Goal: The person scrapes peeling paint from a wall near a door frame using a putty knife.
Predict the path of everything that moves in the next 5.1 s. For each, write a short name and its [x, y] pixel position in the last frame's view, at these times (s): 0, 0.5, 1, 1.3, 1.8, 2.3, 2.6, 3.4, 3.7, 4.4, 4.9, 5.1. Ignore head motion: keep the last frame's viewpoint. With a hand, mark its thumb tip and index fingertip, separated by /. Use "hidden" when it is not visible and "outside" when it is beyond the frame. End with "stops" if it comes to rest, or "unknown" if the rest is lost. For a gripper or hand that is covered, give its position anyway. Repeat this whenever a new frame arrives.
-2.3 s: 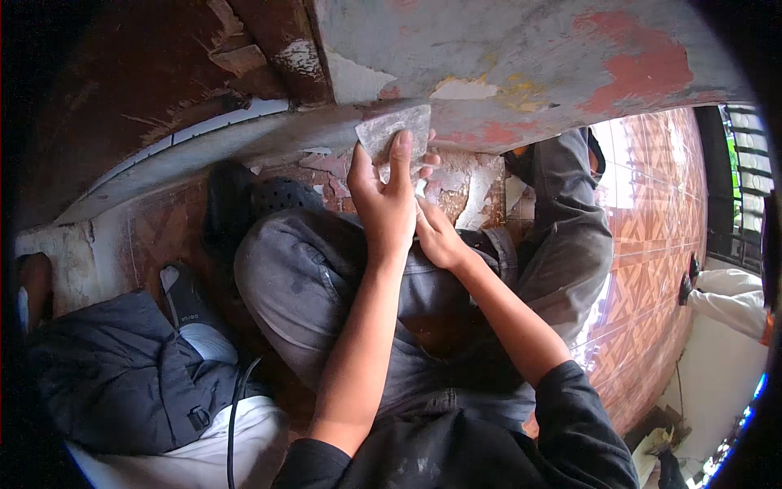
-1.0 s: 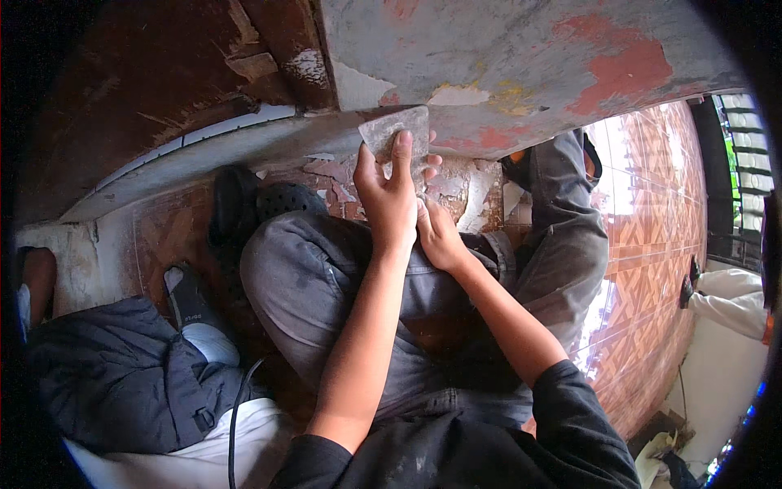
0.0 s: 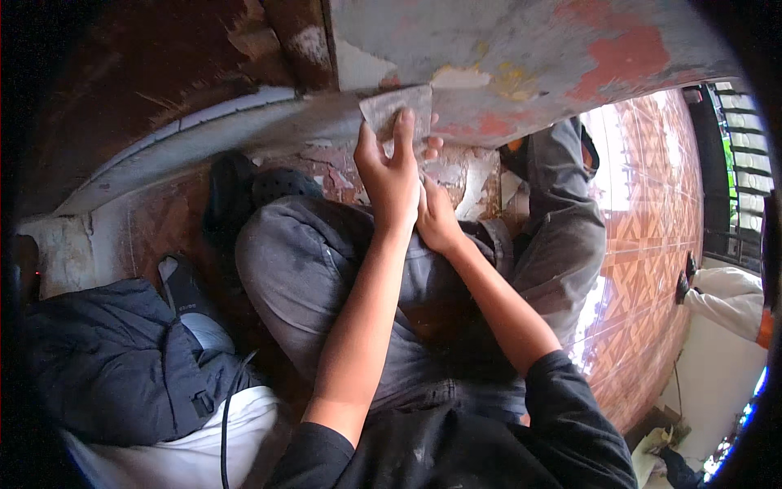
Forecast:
metal putty knife with black handle: [408, 139] [436, 157] [446, 152] [461, 151] [458, 149] [455, 149] [451, 147] [454, 144] [449, 144] [466, 147] [452, 144] [457, 149]
left hand: [408, 112]/[407, 110] [430, 118]/[441, 126] [441, 115]/[448, 126] [446, 114]/[459, 121] [448, 113]/[457, 125] [445, 113]/[457, 122] [444, 112]/[455, 120] [450, 107]/[457, 120] [451, 109]/[451, 121] [452, 109]/[471, 120] [450, 107]/[453, 115] [449, 109]/[461, 122]
right hand: [410, 181]/[407, 183] [430, 182]/[423, 210] [438, 190]/[434, 198] [459, 186]/[454, 196] [459, 182]/[448, 189] [451, 178]/[444, 190] [454, 177]/[446, 188] [451, 177]/[442, 183] [442, 176]/[430, 184] [464, 176]/[457, 191] [441, 177]/[426, 183] [454, 184]/[441, 199]

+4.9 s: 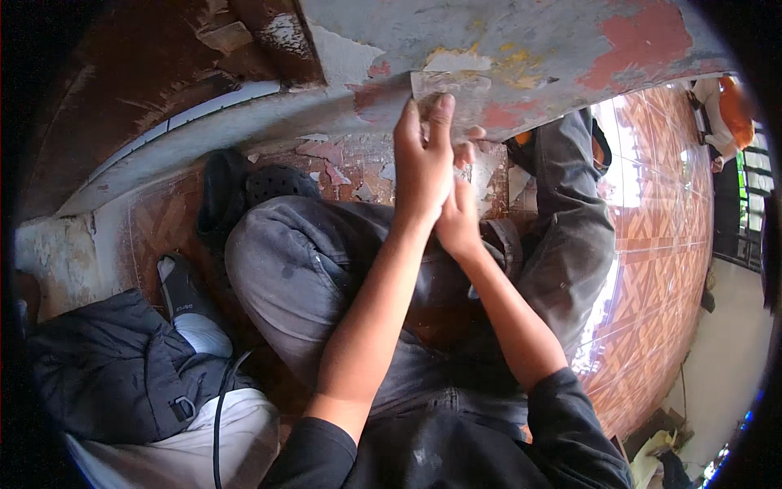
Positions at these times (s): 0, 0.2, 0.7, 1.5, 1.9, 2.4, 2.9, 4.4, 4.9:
metal putty knife with black handle: [452, 137] [458, 142] [461, 138] [503, 152] [441, 130] [454, 158] [454, 136] [426, 133] [422, 134]
left hand: [448, 96]/[452, 106] [446, 99]/[462, 112] [453, 97]/[461, 108] [466, 105]/[495, 109] [440, 89]/[443, 98] [449, 123]/[452, 139] [450, 104]/[456, 115] [422, 100]/[432, 114] [431, 100]/[437, 114]
right hand: [441, 173]/[426, 179] [456, 181]/[442, 196] [459, 169]/[445, 179] [509, 175]/[508, 197] [432, 163]/[417, 180] [451, 187]/[436, 212] [451, 164]/[439, 197] [423, 158]/[393, 191] [403, 168]/[376, 175]

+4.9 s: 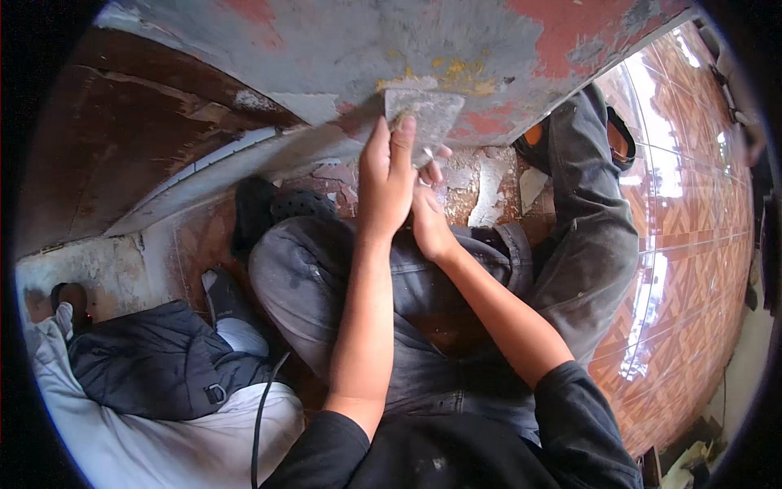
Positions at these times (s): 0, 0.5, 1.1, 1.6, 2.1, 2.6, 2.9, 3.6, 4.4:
metal putty knife with black handle: [417, 149] [458, 174] [521, 178] [497, 163] [480, 161] [480, 163] [479, 161] [485, 154] [482, 153]
left hand: [409, 119]/[424, 129] [403, 125]/[424, 126] [472, 156]/[482, 149] [471, 152]/[472, 142] [457, 147]/[455, 142] stops
right hand: [407, 182]/[386, 189] [455, 201]/[461, 204] [530, 248]/[539, 193] [497, 194]/[484, 220] [477, 183]/[463, 209] stops

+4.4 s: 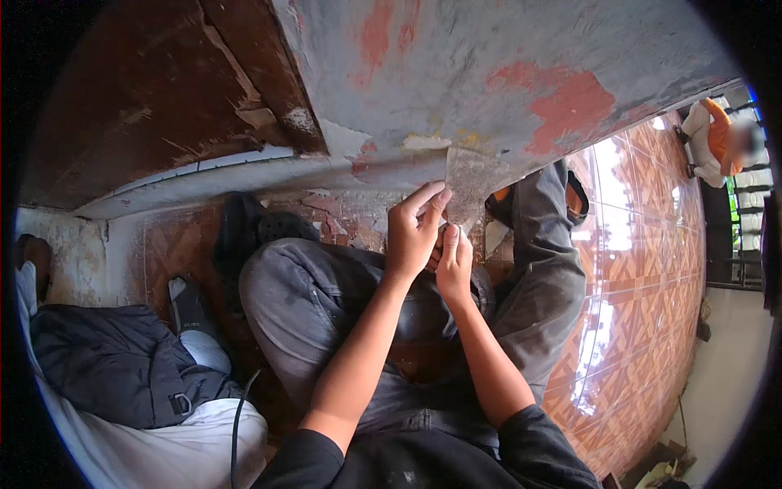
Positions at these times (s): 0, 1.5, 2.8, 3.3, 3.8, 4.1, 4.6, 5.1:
metal putty knife with black handle: [462, 204] [451, 207] [521, 179] [536, 183] [520, 175] [524, 166] [504, 231] [514, 192]
left hand: [447, 195]/[442, 188] [248, 165]/[261, 145] [254, 169]/[266, 151] [261, 163]/[273, 143] [252, 171]/[263, 152] [256, 166]/[268, 147] stops
right hand: [454, 224]/[441, 248] [445, 227]/[430, 248] [563, 244]/[540, 198] [573, 247]/[556, 199] [566, 238]/[543, 187] [593, 231]/[561, 182] [564, 231]/[579, 205] [673, 175]/[604, 207]

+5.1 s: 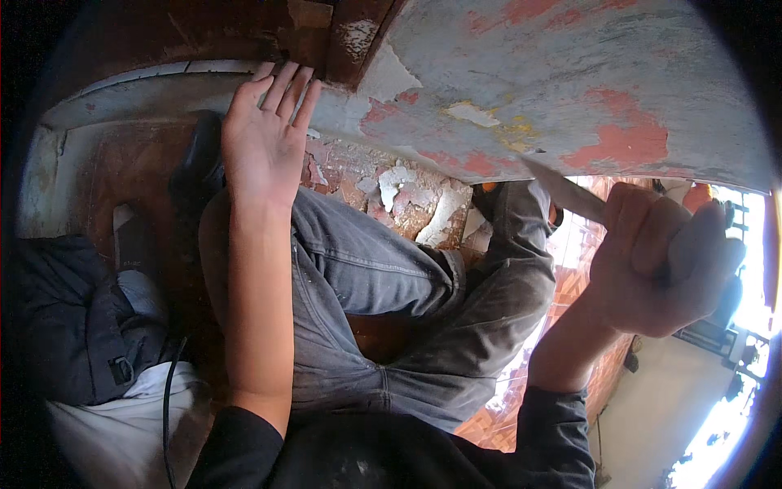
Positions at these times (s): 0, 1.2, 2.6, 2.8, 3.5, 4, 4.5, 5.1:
metal putty knife with black handle: [593, 209] [517, 158] [521, 172] [513, 168] [524, 175] [555, 197] [526, 172] [455, 146]
right hand: [724, 256]/[665, 253] [600, 173]/[565, 217] [557, 223]/[542, 226] [567, 234]/[543, 215] [579, 252]/[539, 254] [574, 288]/[547, 272] [586, 291]/[568, 309] [498, 211]/[470, 222]

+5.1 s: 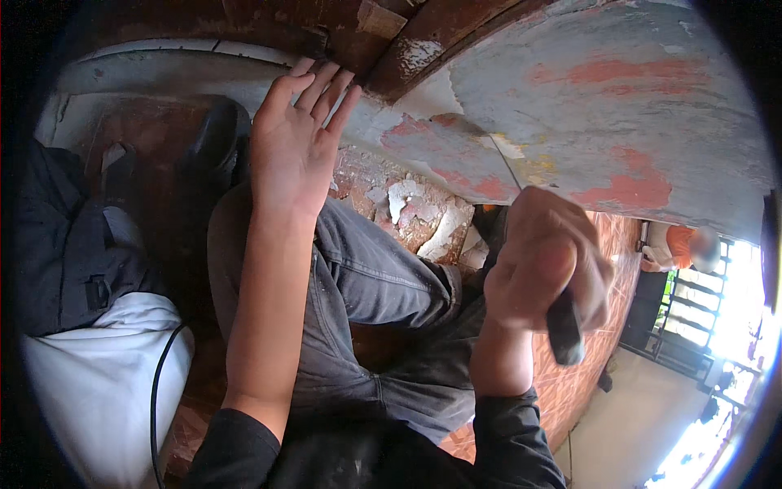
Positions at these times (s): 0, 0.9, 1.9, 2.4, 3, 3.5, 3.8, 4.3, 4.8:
metal putty knife with black handle: [519, 187] [473, 238] [421, 187] [420, 182] [384, 235] [392, 237] [432, 194] [405, 202] [389, 244]
right hand: [554, 251]/[518, 253] [368, 297]/[399, 304] [335, 256]/[347, 250] [339, 250]/[348, 245] [301, 348]/[322, 338] [322, 333]/[325, 326] [358, 254]/[366, 248] [329, 297]/[344, 289] [310, 336]/[326, 331]

